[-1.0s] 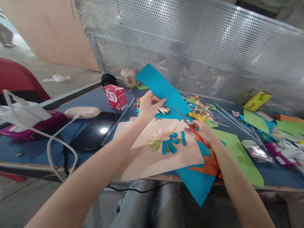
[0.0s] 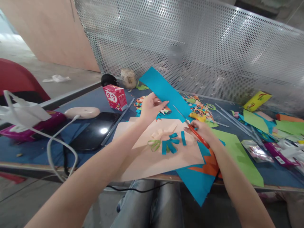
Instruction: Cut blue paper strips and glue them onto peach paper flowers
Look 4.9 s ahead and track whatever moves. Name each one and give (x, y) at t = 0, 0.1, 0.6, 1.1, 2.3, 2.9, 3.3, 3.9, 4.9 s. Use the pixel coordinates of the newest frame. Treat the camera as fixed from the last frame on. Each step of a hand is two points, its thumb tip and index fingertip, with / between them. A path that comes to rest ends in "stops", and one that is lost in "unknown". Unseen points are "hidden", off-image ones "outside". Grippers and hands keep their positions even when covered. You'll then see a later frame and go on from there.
long blue paper piece: (166, 92) (166, 92) (168, 94) (175, 100) (169, 94) (169, 94) (171, 95) (171, 96) (174, 98)
left hand: (169, 102)/(164, 98) (169, 103)/(165, 98) (171, 103)/(166, 99) (166, 98)/(162, 99) (167, 97)/(164, 106) (167, 98)/(164, 107) stops

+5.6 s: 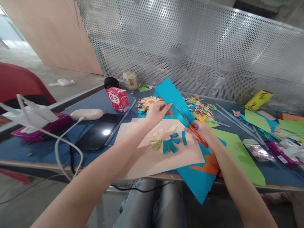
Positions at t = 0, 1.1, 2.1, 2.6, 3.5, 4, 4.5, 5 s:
orange and yellow scissors: (190, 125) (191, 125) (192, 125) (191, 124) (190, 125) (190, 125) (192, 122) (194, 120)
long blue paper piece: (174, 99) (176, 100) (180, 103) (179, 102) (181, 106) (183, 109) (180, 114) (175, 112)
left hand: (175, 104)/(170, 113) (173, 102)/(169, 109) (177, 108)/(173, 113) (175, 105)/(171, 110) (177, 108)/(173, 114) (180, 112)/(174, 117) (180, 114)/(174, 120) (172, 105)/(169, 111)

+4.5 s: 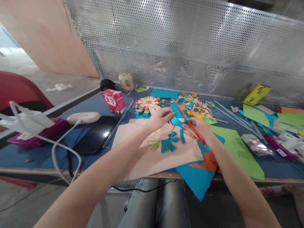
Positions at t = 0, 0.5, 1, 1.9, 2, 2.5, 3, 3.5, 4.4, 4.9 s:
orange and yellow scissors: (189, 121) (191, 118) (197, 115) (185, 125) (183, 127) (185, 127) (189, 124) (189, 121) (190, 115) (188, 119)
long blue paper piece: (177, 113) (172, 111) (165, 106) (165, 114) (166, 117) (169, 111) (171, 114) (172, 112) (173, 108) (165, 101)
left hand: (176, 113)/(170, 119) (168, 105)/(165, 111) (157, 100)/(155, 102) (166, 103)/(162, 97) (168, 105)/(164, 99) (166, 102)/(167, 93) (173, 119)/(175, 118) (173, 116)/(174, 117) (173, 117)/(174, 120) (168, 106)/(162, 113)

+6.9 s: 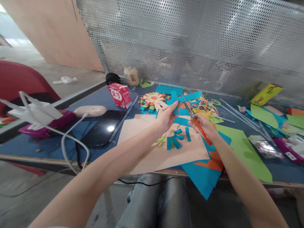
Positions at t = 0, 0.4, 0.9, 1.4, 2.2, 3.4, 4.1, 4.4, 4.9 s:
orange and yellow scissors: (194, 118) (194, 119) (194, 118) (199, 116) (197, 123) (194, 130) stops
long blue paper piece: (180, 99) (182, 102) (181, 102) (176, 102) (176, 111) (179, 113) hidden hidden hidden
short blue paper strip: hidden hidden hidden hidden hidden (200, 120) (187, 118) (195, 115) (202, 111)
left hand: (179, 101)/(179, 105) (181, 104)/(182, 107) (181, 104)/(183, 106) (180, 101)/(180, 104) (174, 109)/(169, 113) (173, 110)/(171, 105) (183, 129)/(184, 116) (166, 139)/(157, 131) (168, 132)/(166, 128)
right hand: (186, 124)/(192, 121) (186, 123)/(192, 121) (186, 121)/(192, 121) (191, 116)/(198, 120) (197, 126)/(203, 121) (199, 121)/(200, 120) (188, 119)/(187, 120) (198, 112)/(197, 114) (203, 110)/(203, 109)

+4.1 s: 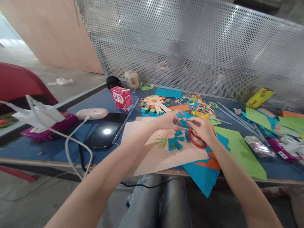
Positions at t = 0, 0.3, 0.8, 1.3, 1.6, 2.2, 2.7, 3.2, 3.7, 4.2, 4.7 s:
peach paper flower with blue and green petals: (170, 137) (171, 137) (175, 134) (178, 113) (174, 113) (187, 108) (184, 107) (176, 108) (169, 103) (168, 102) (177, 108)
short blue paper strip: (186, 120) (195, 117) (200, 114) (208, 110) (188, 117) (194, 107) (192, 110) (182, 129) (182, 123) (191, 114) hidden
left hand: (183, 131)/(183, 119) (167, 141)/(159, 133) (169, 134)/(167, 130) (174, 109)/(175, 106) (176, 107)/(175, 101) (179, 114)/(175, 106) (178, 108)/(173, 104) (172, 107)/(168, 104) (166, 105)/(161, 104) (163, 104)/(159, 104) (172, 109)/(167, 107)
right hand: (188, 122)/(187, 122) (197, 115)/(196, 117) (202, 112)/(202, 111) (206, 109)/(205, 107) (186, 112)/(187, 111) (192, 108)/(193, 109) (192, 110)/(192, 110) (181, 126)/(182, 125) (183, 121)/(183, 118) (193, 119)/(190, 116) (193, 115)/(190, 115)

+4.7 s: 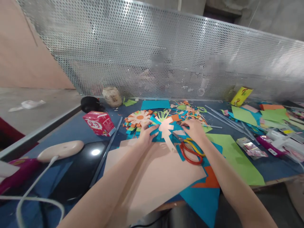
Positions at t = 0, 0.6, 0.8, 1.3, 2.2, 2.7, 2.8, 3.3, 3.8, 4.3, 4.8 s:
peach paper flower with blue and green petals: (164, 126) (163, 123) (158, 124) (160, 124) (173, 135) stops
left hand: (160, 125)/(155, 123) (159, 124)/(153, 124) (153, 122)/(150, 123) (155, 121)/(151, 122) (170, 133)/(166, 130) (169, 135)/(165, 130) (170, 135)/(166, 127) (171, 136)/(168, 126) (170, 134)/(167, 122) stops
right hand: (184, 127)/(181, 127) (187, 128)/(183, 128) (184, 128)/(180, 127) (173, 125)/(170, 122) (178, 120)/(177, 118) (176, 127)/(177, 116) (175, 128)/(176, 116) (172, 129)/(175, 116) (176, 121)/(176, 118) (177, 120)/(177, 118) (178, 123)/(175, 120)

